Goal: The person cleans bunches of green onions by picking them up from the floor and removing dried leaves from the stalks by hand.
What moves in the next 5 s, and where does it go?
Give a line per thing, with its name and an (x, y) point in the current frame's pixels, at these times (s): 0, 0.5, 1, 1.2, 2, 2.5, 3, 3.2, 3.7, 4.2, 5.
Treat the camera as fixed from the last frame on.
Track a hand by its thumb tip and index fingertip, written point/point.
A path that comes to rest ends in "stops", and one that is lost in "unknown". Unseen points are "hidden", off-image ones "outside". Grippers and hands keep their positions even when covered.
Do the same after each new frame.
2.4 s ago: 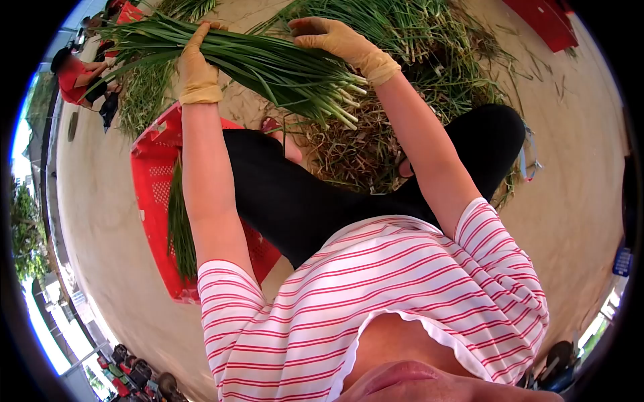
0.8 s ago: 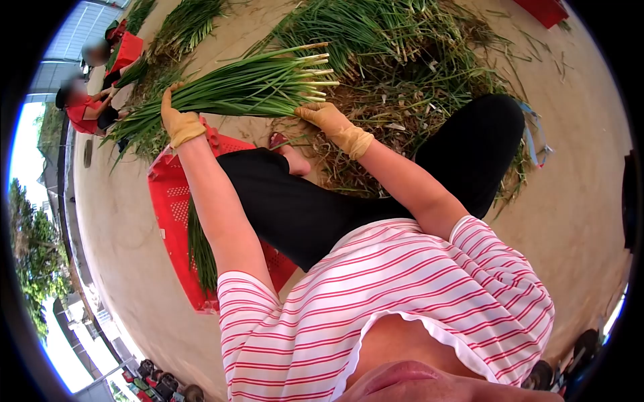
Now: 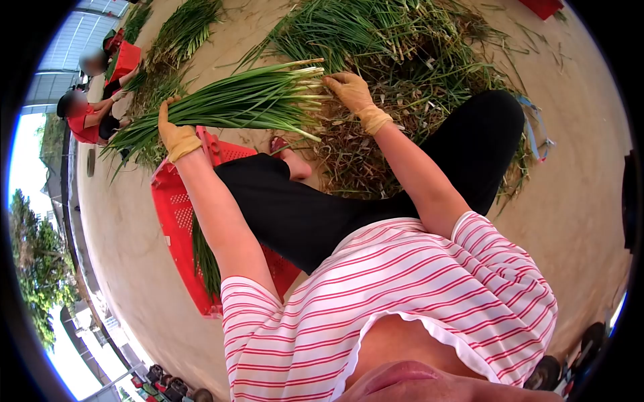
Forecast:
left hand: (163, 105)/(167, 102) (175, 93)/(178, 92) (174, 93)/(179, 92) (171, 95)/(176, 94) (170, 97)/(174, 95) (175, 93)/(178, 92) (170, 98)/(174, 97) stops
right hand: (327, 81)/(329, 79) (312, 99)/(318, 92) (329, 86)/(333, 86) (353, 68)/(345, 75) (315, 89)/(318, 83) (306, 94)/(311, 87) (357, 72)/(351, 75) (373, 72)/(381, 69) (330, 66)/(328, 80) (333, 64)/(328, 83) (378, 95)/(385, 92)

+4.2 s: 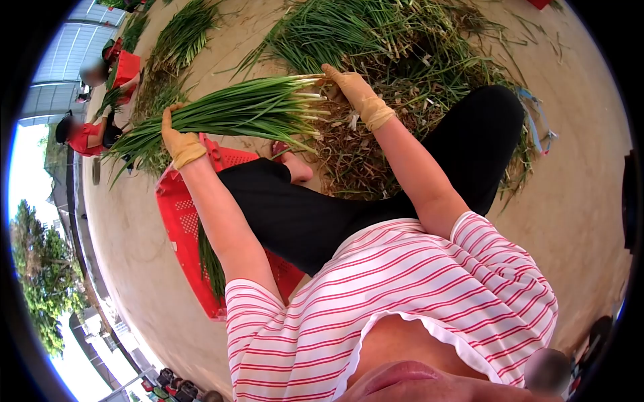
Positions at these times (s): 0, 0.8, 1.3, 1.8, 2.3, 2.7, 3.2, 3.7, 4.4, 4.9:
bunch of green onions: (226, 112) (223, 115) (333, 75) (349, 76) (336, 99) (318, 80) (320, 65) (337, 62) (335, 60) (313, 71)
left hand: (167, 110)/(171, 108) (167, 110)/(171, 109) (332, 33)/(331, 35) (339, 147)/(344, 136) (368, 148)/(372, 148) (354, 136)/(360, 133) (355, 146)/(361, 126) (363, 146)/(365, 139) (358, 149)/(361, 147) (351, 126)/(352, 125)
right hand: (325, 67)/(322, 86) (374, 94)/(382, 91) (336, 104)/(322, 95) (356, 67)/(334, 69) (356, 91)/(356, 99) (341, 62)/(350, 57) (368, 6)/(359, 11) (398, 1)/(390, 5) (424, 3)/(414, 3) (336, 120)/(347, 117)

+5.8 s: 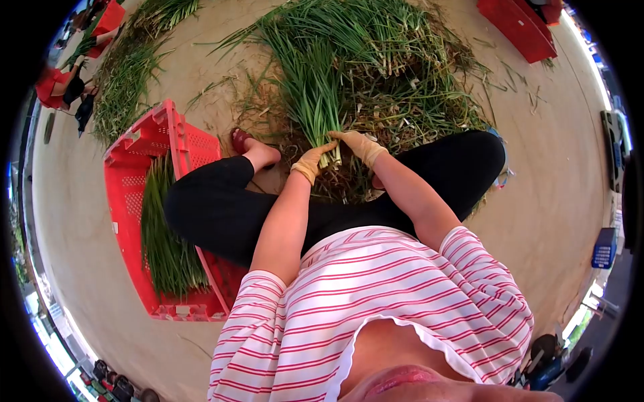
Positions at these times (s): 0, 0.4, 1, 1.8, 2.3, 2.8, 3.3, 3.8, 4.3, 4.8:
left hand: (333, 141)/(335, 145) (328, 139)/(334, 139) (326, 136)/(337, 136) (317, 134)/(329, 132) (319, 137)/(329, 135) (321, 134)/(331, 136) (326, 137)/(332, 135) (313, 130)/(326, 126) (326, 136)/(331, 138) (328, 140)/(332, 143)
right hand: (334, 141)/(332, 133) (340, 122)/(348, 115) (337, 128)/(338, 126) (340, 130)/(342, 132) (331, 129)/(334, 127) (336, 126)/(335, 111) (320, 133)/(310, 114) (311, 151)/(297, 136) (398, 75)/(412, 60) (365, 132)/(368, 130)

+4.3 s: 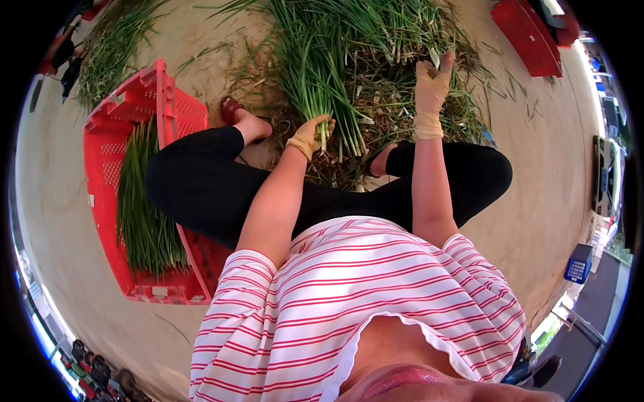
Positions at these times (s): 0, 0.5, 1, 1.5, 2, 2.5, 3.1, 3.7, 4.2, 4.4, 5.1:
bunch of green onions: (312, 78) (316, 79) (315, 78) (312, 87) (320, 91) (320, 85) (319, 83) (324, 79) (320, 74) (317, 71) (312, 75)
left hand: (326, 115)/(330, 118) (327, 119)/(330, 123) (323, 115)/(324, 129) (326, 133)/(328, 136) (333, 130)/(334, 134) (332, 127)/(334, 129) (336, 130)/(337, 133) (327, 122)/(334, 124) (329, 115)/(335, 118) (324, 112)/(332, 113) (316, 114)/(326, 115)
right hand: (417, 65)/(433, 53) (366, 116)/(369, 114) (334, 134)/(339, 131) (349, 132)/(358, 131) (339, 125)/(343, 125) (339, 122)/(346, 117) (343, 112)/(348, 112) (320, 126)/(321, 120) (362, 83)/(359, 74) (343, 112)/(344, 106) (338, 138)/(348, 144)

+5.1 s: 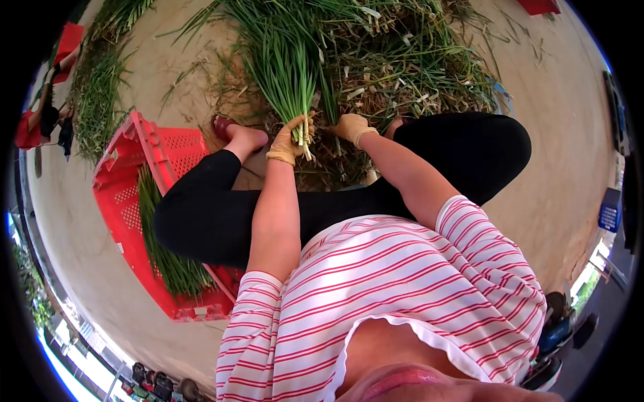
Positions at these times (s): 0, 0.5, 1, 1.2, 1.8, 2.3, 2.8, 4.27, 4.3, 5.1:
bunch of green onions: (285, 75) (291, 78) (290, 78) (291, 77) (306, 72) (282, 58) (258, 63) (194, 82) (192, 84) (210, 62)
left hand: (300, 115)/(313, 112) (307, 118)/(311, 119) (308, 116)/(321, 116) (307, 117)/(320, 117) (320, 126)/(331, 118) (315, 104)/(272, 68) (244, 78)/(255, 62) (144, 97)/(149, 99) (144, 97)/(149, 99) (203, 48)/(211, 33)
right hand: (335, 129)/(347, 132) (319, 109)/(322, 105) (339, 94)/(346, 84) (341, 88)/(345, 85) (322, 81)/(307, 88) (274, 64)/(274, 48) (241, 86)/(240, 59) (325, 68)/(319, 83) (319, 72)/(314, 84) (278, 114)/(267, 83)

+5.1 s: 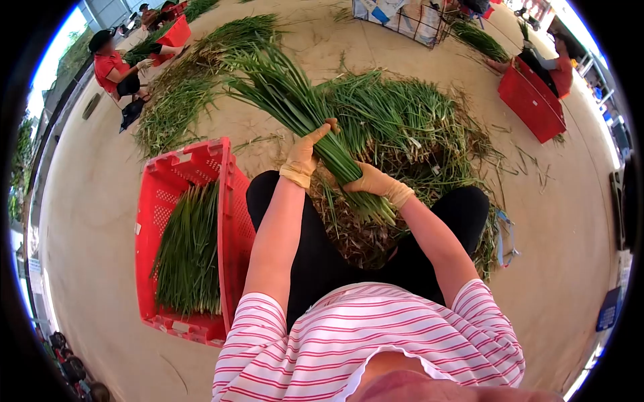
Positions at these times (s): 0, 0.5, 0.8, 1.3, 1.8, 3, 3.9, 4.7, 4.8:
bunch of green onions: (320, 136) (345, 137) (362, 135) (369, 142) stops
left hand: (325, 124)/(329, 118) (355, 135)/(359, 134) (374, 137)/(376, 140) (380, 144)/(379, 147) (374, 137)/(379, 139) (378, 147)/(377, 148) stops
right hand: (345, 188)/(343, 167) (363, 154)/(366, 131) (379, 126)/(378, 125) (391, 121)/(389, 108) (396, 122)/(396, 117) (413, 108)/(410, 108) (410, 110)/(411, 102) (408, 117)/(407, 113) (399, 121)/(399, 116)

